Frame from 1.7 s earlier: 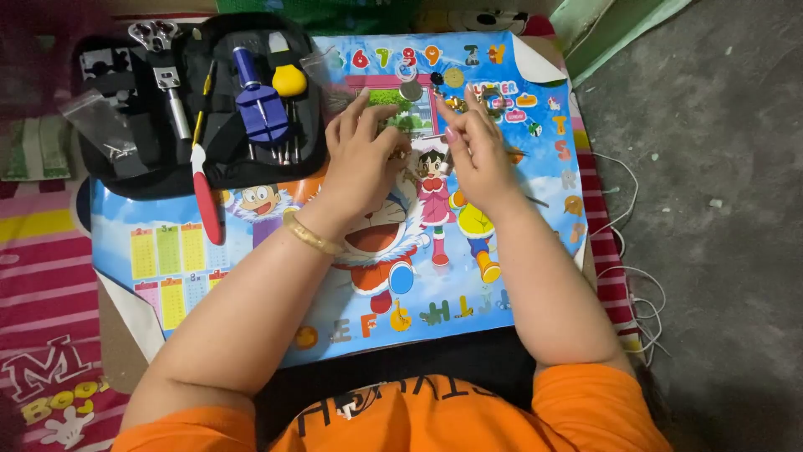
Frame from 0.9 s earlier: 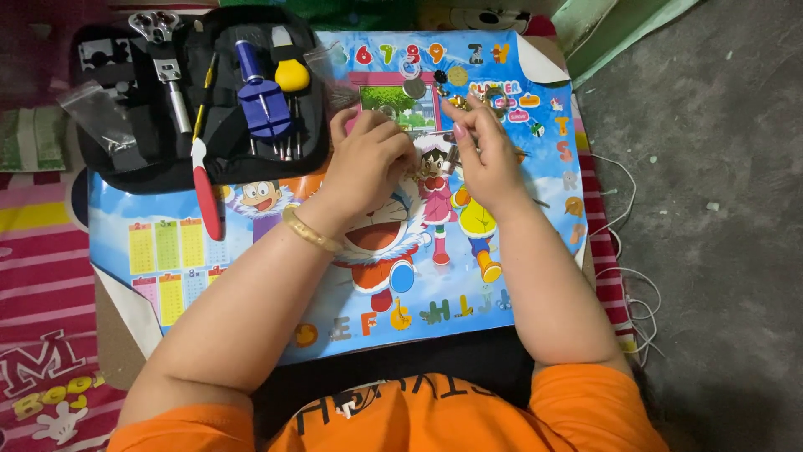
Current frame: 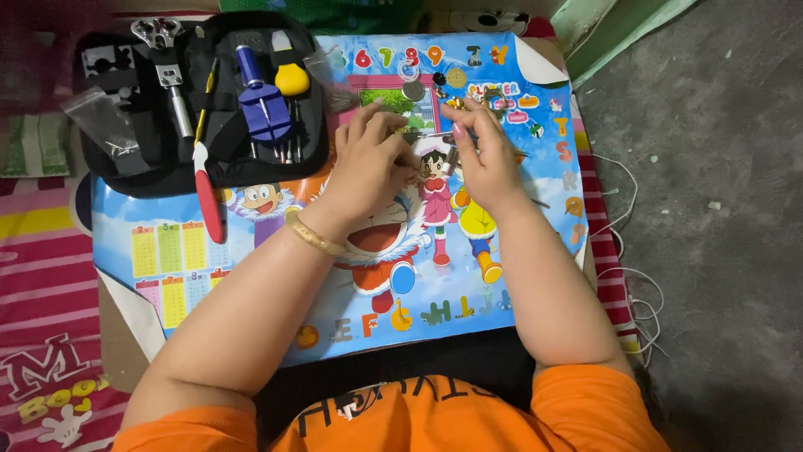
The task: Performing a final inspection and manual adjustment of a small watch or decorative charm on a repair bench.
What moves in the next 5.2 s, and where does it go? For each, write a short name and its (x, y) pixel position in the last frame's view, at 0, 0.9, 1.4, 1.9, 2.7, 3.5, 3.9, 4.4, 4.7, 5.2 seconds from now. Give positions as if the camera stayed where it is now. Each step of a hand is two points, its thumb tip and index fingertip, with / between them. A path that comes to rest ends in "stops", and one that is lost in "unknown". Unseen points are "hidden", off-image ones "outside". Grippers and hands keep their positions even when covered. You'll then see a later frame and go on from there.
thin silver metal pin tool: hidden (453, 124) (451, 124) (449, 128) (446, 132) (439, 152) (443, 148) (439, 155) (437, 155) (446, 136)
left hand: (412, 173)/(404, 161) (413, 156)/(411, 150) (417, 173)/(418, 164) (413, 168)/(410, 161) (410, 174)/(409, 166) (407, 139)/(417, 132) (414, 142)/(420, 135) (420, 151)/(419, 130) (416, 146)/(412, 133) (414, 140)/(408, 129)
right hand: (458, 127)/(454, 138) (473, 121)/(463, 129) (470, 121)/(461, 129) (468, 122)/(459, 130) (462, 124)/(454, 130) (448, 137)/(441, 146) (457, 135)/(451, 141) (452, 140)/(443, 150) (452, 138)/(442, 149) (467, 123)/(460, 125)

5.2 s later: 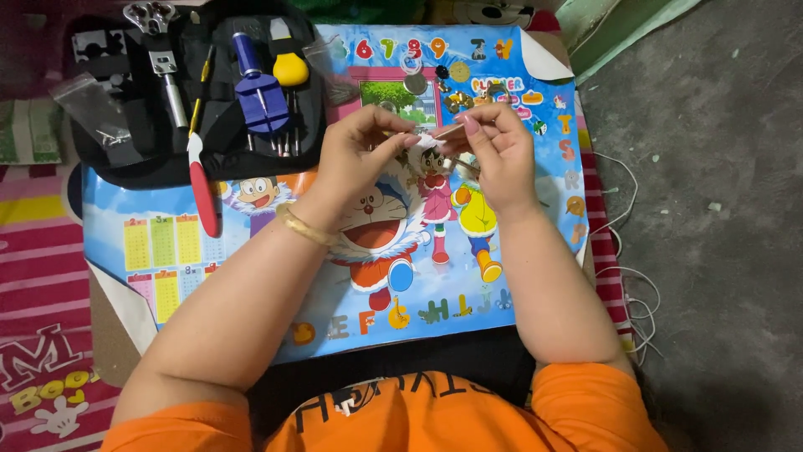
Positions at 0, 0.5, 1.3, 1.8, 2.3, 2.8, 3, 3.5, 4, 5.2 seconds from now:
thin silver metal pin tool: (449, 132) (439, 123) (428, 125) (427, 125) (428, 124) (424, 123) (425, 124) (426, 129) (425, 140) (429, 145)
left hand: (416, 135)/(410, 124) (396, 117)/(401, 100) (396, 117)/(406, 103) (397, 118)/(406, 105) (398, 119)/(406, 106) (400, 120)/(405, 104) (401, 120)/(404, 106) (409, 132)/(409, 117) (426, 146)/(425, 128) (426, 149)/(419, 100)
right hand: (470, 119)/(464, 121) (452, 130)/(453, 122) (447, 134)/(447, 126) (448, 134)/(447, 127) (451, 132)/(448, 126) (443, 135)/(442, 127) (442, 138)/(439, 129) (441, 139)/(436, 129) (439, 142)/(432, 133) (447, 140)/(437, 158)

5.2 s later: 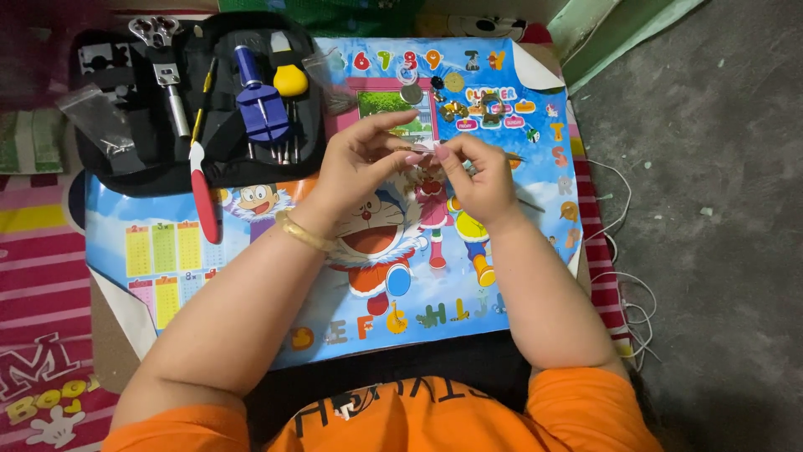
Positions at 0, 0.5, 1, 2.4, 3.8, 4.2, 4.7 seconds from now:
left hand: (423, 155)/(416, 108) (420, 151)/(415, 114) (420, 150)/(414, 117) (410, 143)/(406, 116) (422, 163)/(428, 156) (421, 161)/(423, 151) (417, 151)/(422, 147)
right hand: (443, 146)/(434, 164) (436, 147)/(426, 153) (434, 152)/(428, 145) (443, 146)/(433, 152) (420, 162)/(422, 152) (430, 160)/(428, 162) (478, 122)/(482, 127)

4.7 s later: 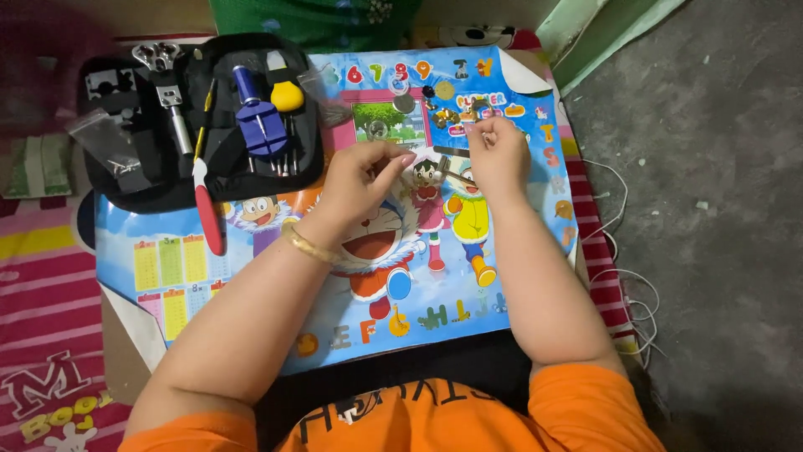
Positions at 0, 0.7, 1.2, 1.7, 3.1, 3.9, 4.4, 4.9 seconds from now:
left hand: (411, 158)/(415, 154) (368, 125)/(393, 131) (386, 135)/(398, 133) (403, 162)/(413, 147) (420, 189)/(421, 184) (418, 193)/(418, 182) (416, 194)/(416, 189) (429, 211)/(428, 205)
right hand: (469, 128)/(473, 132) (465, 143)/(466, 139) (466, 137)/(464, 129) (471, 144)/(456, 135) (495, 116)/(467, 108) (467, 125)/(451, 113) (464, 124)/(451, 119) (482, 116)/(459, 128)

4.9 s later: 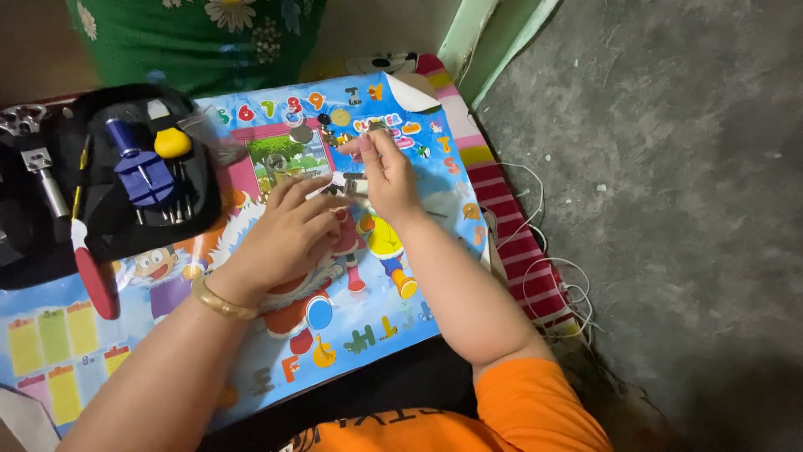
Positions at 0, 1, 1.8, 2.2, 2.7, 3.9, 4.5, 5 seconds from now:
thin silver metal pin tool: hidden hidden hidden (324, 169) (312, 176) (303, 193) stops
left hand: (338, 235)/(334, 230) (338, 244)/(326, 219) (315, 193)/(300, 195) (304, 180)/(303, 179) (303, 182)/(300, 178) (286, 175)/(295, 181) stops
right hand: (365, 137)/(348, 150) (360, 142)/(354, 128) (343, 150)/(344, 143) (334, 162)/(332, 152) (323, 176)/(318, 169) (312, 195)/(306, 195) stops

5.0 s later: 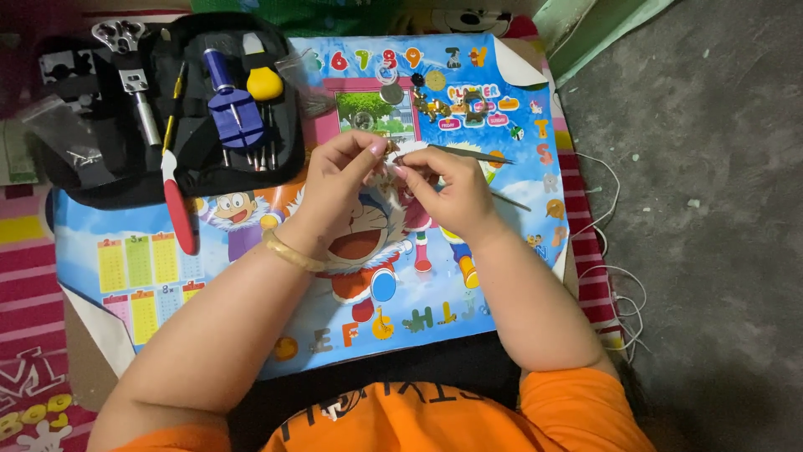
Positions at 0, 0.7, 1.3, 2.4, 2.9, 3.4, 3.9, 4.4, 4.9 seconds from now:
thin silver metal pin tool: (394, 162) hidden hidden hidden (397, 161) (402, 149) (403, 152) (407, 158) (410, 151)
left hand: (382, 141)/(387, 147) (399, 149)/(403, 150) (401, 150)/(402, 143) (398, 154)/(403, 136) (392, 140)/(394, 143) (393, 145)/(396, 139) (401, 161)/(401, 145) stops
right hand: (400, 167)/(396, 166) (404, 163)/(397, 163) (404, 173)/(400, 159) (405, 168)/(402, 159) (395, 176)/(398, 165) (418, 148)/(413, 149) (427, 145)/(418, 148) (430, 145)/(422, 170) (438, 142)/(424, 140)

